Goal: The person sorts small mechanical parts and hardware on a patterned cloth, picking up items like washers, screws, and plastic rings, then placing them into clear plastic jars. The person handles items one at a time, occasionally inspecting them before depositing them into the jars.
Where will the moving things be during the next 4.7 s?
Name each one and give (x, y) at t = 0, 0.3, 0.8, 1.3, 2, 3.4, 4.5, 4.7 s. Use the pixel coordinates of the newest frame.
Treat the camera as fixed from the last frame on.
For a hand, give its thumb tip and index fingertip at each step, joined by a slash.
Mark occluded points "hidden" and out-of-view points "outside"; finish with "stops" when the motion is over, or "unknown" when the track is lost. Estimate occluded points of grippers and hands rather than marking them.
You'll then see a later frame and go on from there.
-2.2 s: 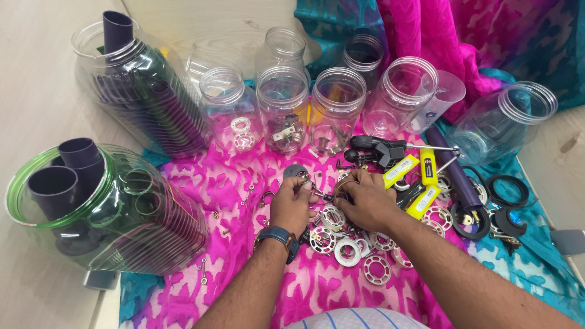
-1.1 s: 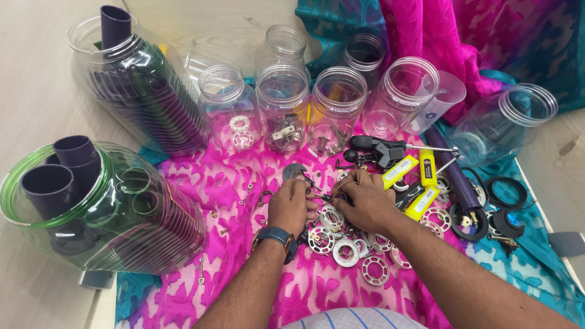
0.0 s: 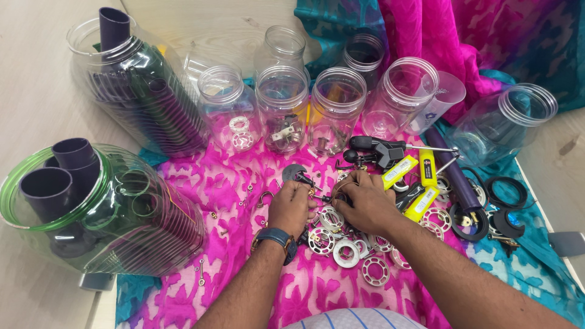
small black part with rubber band: hidden hidden hidden hidden hidden hidden (348, 184) (363, 173)
left hand: (306, 186)/(310, 190) (305, 188)/(311, 190) (313, 197)/(313, 200) (314, 200)/(312, 198) (309, 186)/(316, 186) (308, 178)/(310, 187) (317, 175)/(312, 174) (295, 161)/(292, 164)
right hand: (334, 206)/(337, 196) (334, 207)/(337, 196) (334, 207)/(338, 196) (334, 207)/(337, 196) (334, 207)/(337, 195) (335, 209)/(339, 197) (339, 195)/(336, 176) (355, 175)/(367, 168)

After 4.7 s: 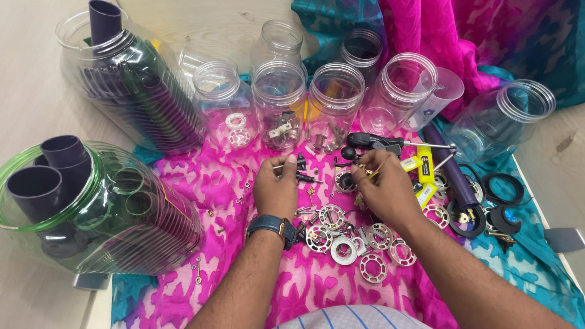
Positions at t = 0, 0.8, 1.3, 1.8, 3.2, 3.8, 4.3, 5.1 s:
small brass metal fitting: hidden (310, 174) (310, 170) (310, 167) (343, 80) hidden hidden hidden
small black part with rubber band: (362, 170) hidden hidden (368, 151) (369, 80) hidden hidden hidden
left hand: (293, 158)/(290, 161) (329, 163)/(323, 180) (303, 164)/(311, 157) (333, 172)/(308, 148) (365, 83)/(337, 69) (362, 81)/(336, 63) (330, 137)/(322, 135) (301, 210)/(307, 195)
right hand: (354, 172)/(366, 164) (328, 174)/(322, 170) (354, 152)/(352, 164) (365, 147)/(361, 152) (361, 86)/(365, 80) (362, 87)/(368, 76) (365, 150)/(369, 141) (353, 196)/(356, 169)

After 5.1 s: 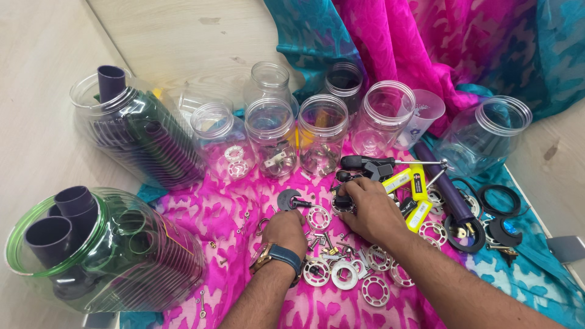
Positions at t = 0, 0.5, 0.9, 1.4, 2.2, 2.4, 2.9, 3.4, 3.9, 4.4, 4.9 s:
black square block with rubber band: (343, 201) (341, 196) (348, 198) (340, 190) (338, 197) (341, 193) (343, 192) (340, 187) (344, 188) (325, 198) (312, 196)
left hand: (295, 235)/(301, 221) (295, 219)/(301, 208) (310, 211)/(305, 202) (315, 204)/(303, 197) (319, 207)/(322, 189) (325, 208)/(325, 198) (322, 199)/(322, 194) (326, 206)/(311, 195) (316, 196)/(319, 192) (310, 191)/(320, 211) (299, 183)/(312, 198)
right hand: (343, 218)/(343, 192) (335, 213)/(346, 181) (337, 211)/(354, 184) (324, 205)/(343, 178) (318, 202)/(324, 200) (322, 197)/(327, 198) (326, 195)/(327, 192) (333, 189)/(330, 182) (328, 192)/(338, 178) (314, 200)/(313, 203) (319, 216)/(320, 227)

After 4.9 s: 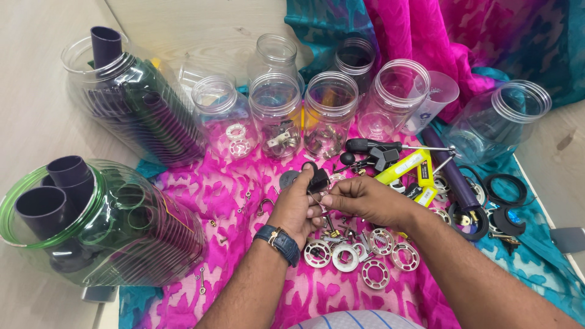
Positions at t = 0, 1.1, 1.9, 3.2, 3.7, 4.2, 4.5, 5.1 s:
black square block with rubber band: (318, 180) (312, 183) (314, 174) (328, 174) (321, 190) (326, 204) (324, 201) (332, 202)
left hand: (307, 166)/(320, 182) (301, 165)/(302, 190) (301, 159)/(314, 180) (331, 170)/(334, 178) (329, 190)/(317, 205) (329, 202)/(315, 214) (318, 190)/(324, 209) (332, 193)/(327, 214)
right hand: (327, 201)/(327, 212) (337, 205)/(320, 150) (324, 195)/(314, 193) (333, 201)/(326, 200) (341, 202)/(338, 198) (347, 210)/(338, 202) (337, 198)/(330, 190) (336, 191)/(332, 188)

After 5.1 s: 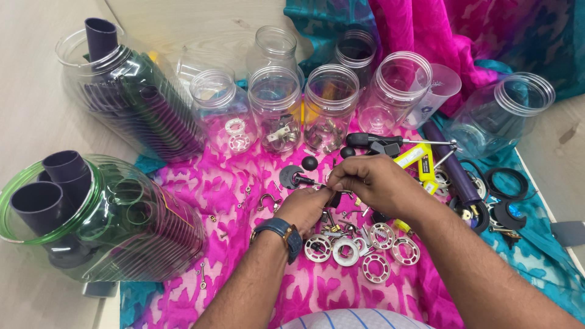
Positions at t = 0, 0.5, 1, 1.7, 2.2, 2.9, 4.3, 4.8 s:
black square block with rubber band: (335, 197) (347, 185) (338, 170) (327, 175) (329, 178) (331, 182) (357, 184) (369, 124)
left hand: (334, 188)/(330, 209) (328, 178)/(337, 191) (325, 168)/(334, 178) (329, 175)/(332, 184) (333, 180)/(324, 192) (335, 186)/(336, 182) (316, 197)/(317, 180) (339, 132)/(324, 122)
right hand: (338, 186)/(334, 182) (345, 169)/(339, 175) (342, 169)/(331, 169) (339, 177)/(326, 184) (340, 184)/(331, 183) (343, 186)/(332, 188) (355, 189)/(350, 178) (364, 131)/(364, 121)

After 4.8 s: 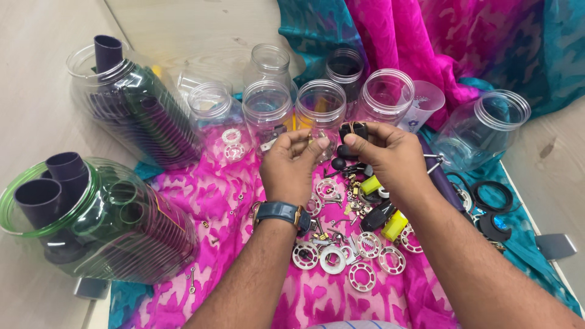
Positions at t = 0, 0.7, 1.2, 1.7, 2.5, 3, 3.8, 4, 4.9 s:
black square block with rubber band: (354, 133) (340, 86) hidden hidden hidden hidden hidden hidden hidden
black ball knob: (302, 173) (302, 173) (302, 173) (302, 173) (302, 173) (302, 172) (300, 173) (301, 171) (313, 101)
black stem with metal pin: (294, 186) (294, 186) (294, 186) (294, 186) (304, 180) (320, 168) (330, 172) (337, 161) (338, 95)
left hand: (325, 139)/(312, 131) (326, 102)/(302, 76) (309, 138)/(296, 124) (299, 208)/(289, 192) (300, 182)/(301, 177) (303, 173)/(294, 167) (292, 182)/(287, 174) (297, 174)/(292, 167) (311, 99)/(305, 81)
right hand: (349, 138)/(349, 130) (332, 96)/(347, 77) (351, 123)/(356, 117) (337, 196)/(341, 191) (310, 196)/(308, 181) (317, 182)/(322, 166) (326, 184)/(332, 167) (329, 172)/(331, 155) (336, 105)/(343, 92)

